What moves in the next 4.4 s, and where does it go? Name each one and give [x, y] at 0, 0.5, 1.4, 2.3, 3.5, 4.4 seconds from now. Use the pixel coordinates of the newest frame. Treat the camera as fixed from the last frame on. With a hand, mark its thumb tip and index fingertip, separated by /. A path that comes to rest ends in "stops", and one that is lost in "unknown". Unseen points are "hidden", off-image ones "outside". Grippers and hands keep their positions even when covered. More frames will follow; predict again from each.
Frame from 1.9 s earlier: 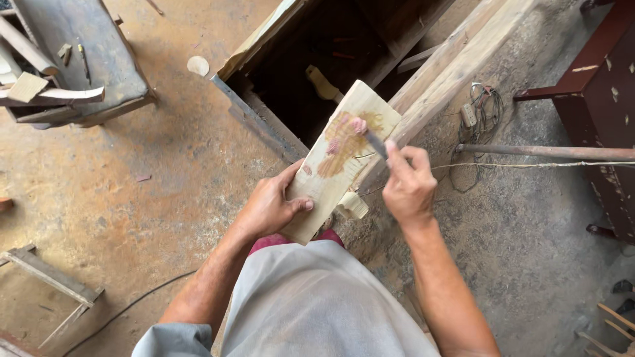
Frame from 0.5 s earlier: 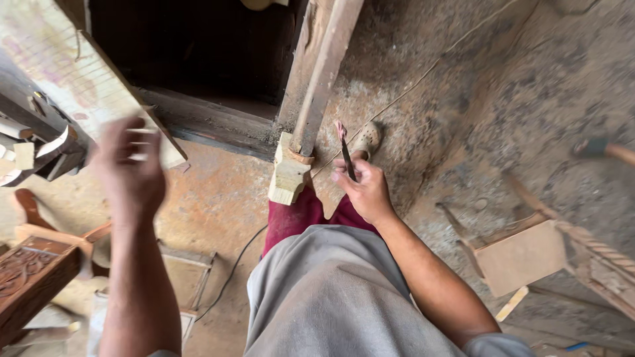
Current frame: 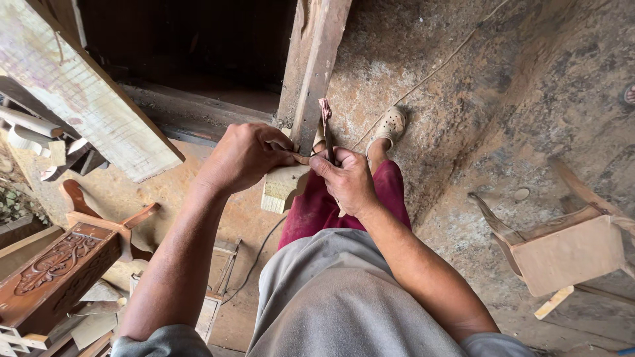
narrow metal putty knife: [328, 137] [332, 134] [341, 128] [338, 146] [340, 174] [333, 166]
small wooden wedge: [301, 159] [300, 156] [266, 134] [284, 143] [239, 143] [274, 140]
left hand: [290, 157]/[289, 146] [292, 153]/[292, 147] [257, 144]/[253, 140] [287, 157]/[283, 147] [252, 142]/[252, 153] [285, 136]/[281, 136]
right hand: [315, 160]/[318, 163] [314, 157]/[316, 159] [325, 150]/[326, 149] [319, 164]/[316, 161] [354, 185]/[352, 172] [357, 180]/[340, 166]

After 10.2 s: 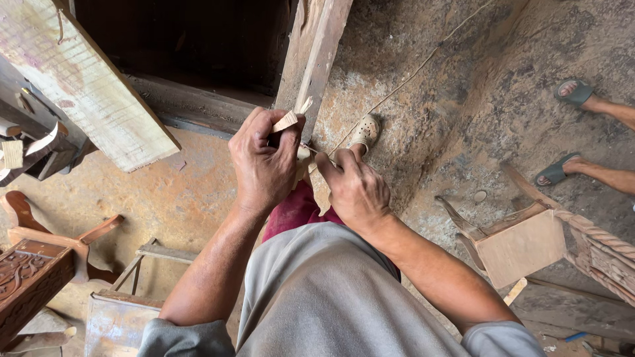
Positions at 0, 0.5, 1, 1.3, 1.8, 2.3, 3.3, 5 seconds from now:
narrow metal putty knife: [319, 154] [326, 156] [314, 151] [343, 155] [335, 159] [334, 154] [336, 146] [388, 305]
small wooden wedge: [286, 121] [287, 121] [284, 123] [284, 119] [282, 120] [280, 122] [276, 122] [198, 144]
left hand: [296, 118]/[290, 122] [298, 117]/[292, 121] [294, 120]/[288, 123] [295, 117]/[289, 120] [290, 119]/[289, 120] [288, 120]/[287, 121] [283, 119]/[283, 120] [208, 150]/[204, 155]
right hand: [339, 171]/[321, 156] [351, 177]/[332, 162] [339, 169]/[321, 156] [358, 168]/[351, 153] [353, 166]/[337, 156] [354, 163]/[343, 153] [349, 145]/[333, 143] [302, 184]/[275, 173]

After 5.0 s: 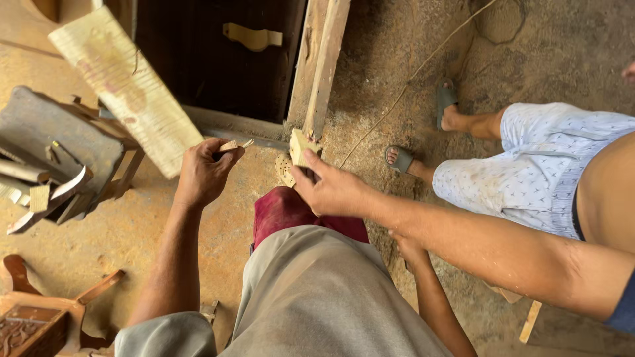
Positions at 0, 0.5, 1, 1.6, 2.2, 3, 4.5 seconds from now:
narrow metal putty knife: [407, 264] [422, 279] [407, 282] [344, 299] [336, 308] [352, 226] [326, 145]
small wooden wedge: [230, 146] [228, 218] [190, 211] [136, 195] [151, 202] [254, 131] [284, 139]
left hand: [239, 150]/[234, 157] [238, 220]/[233, 219] [200, 215]/[197, 219] [142, 199]/[139, 202] [156, 208]/[157, 204] [258, 140]/[253, 135] [295, 147]/[285, 143]
right hand: [318, 170]/[296, 161] [409, 274]/[409, 275] [394, 276]/[394, 279] [332, 291]/[332, 292] [325, 303]/[324, 304] [342, 234]/[342, 232] [319, 151]/[319, 153]

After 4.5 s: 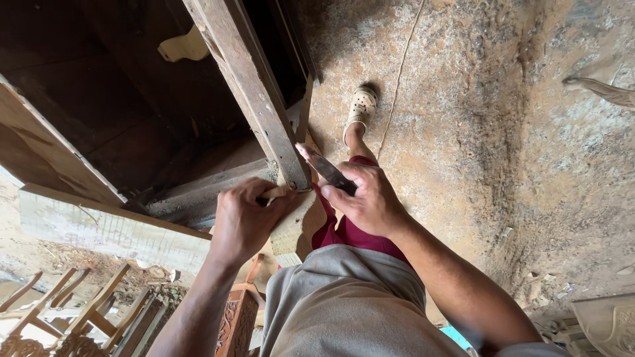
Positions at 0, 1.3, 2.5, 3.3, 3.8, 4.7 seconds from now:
narrow metal putty knife: [327, 171] [324, 189] [352, 161] [333, 159] [324, 152] [323, 149]
small wooden wedge: [275, 192] [275, 206] [306, 192] [295, 191] stops
left hand: [291, 196]/[280, 194] [271, 213]/[299, 189] [268, 198]/[266, 181] [289, 193]/[286, 193] [287, 192]/[285, 189] [294, 195]/[285, 195]
right hand: [321, 188]/[325, 187] [327, 202]/[309, 178] [331, 188]/[330, 185] [320, 188]/[323, 192] [318, 189]/[323, 189] [317, 192]/[322, 187]

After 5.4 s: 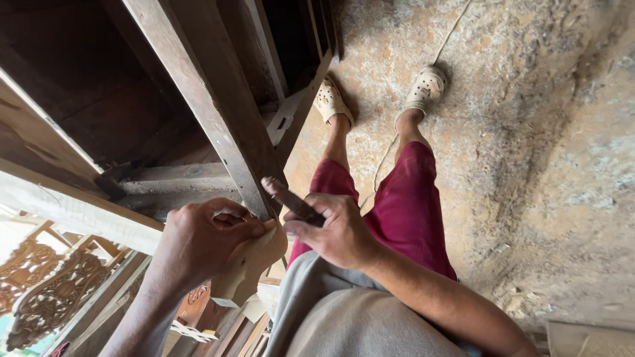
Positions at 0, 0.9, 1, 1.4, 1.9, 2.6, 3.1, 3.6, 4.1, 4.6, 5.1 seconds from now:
narrow metal putty knife: [295, 203] [290, 203] [299, 199] [379, 209] [310, 235] [327, 209] [353, 167] [353, 180] [295, 233] [280, 245] [281, 232]
small wooden wedge: [270, 225] [263, 227] [265, 225] [241, 231] [239, 233] [239, 243] [222, 239] [205, 236] [189, 232] [178, 239] [186, 230]
left hand: [263, 226]/[251, 215] [258, 221]/[250, 215] [256, 224]/[246, 214] [241, 221]/[246, 212] [248, 217]/[250, 212] [227, 305]/[210, 261] [283, 230]/[252, 233] [272, 228]/[244, 237] [204, 234]/[183, 222] [198, 245]/[169, 228] [206, 238]/[178, 219]
right hand: [285, 227]/[288, 223] [277, 228]/[286, 229] [284, 223]/[289, 223] [383, 233]/[372, 216] [327, 250]/[315, 227] [337, 219]/[322, 199] [375, 174]/[357, 154] [372, 184]/[350, 165] [320, 239]/[295, 228] [311, 260]/[290, 243] [306, 248]/[293, 230]

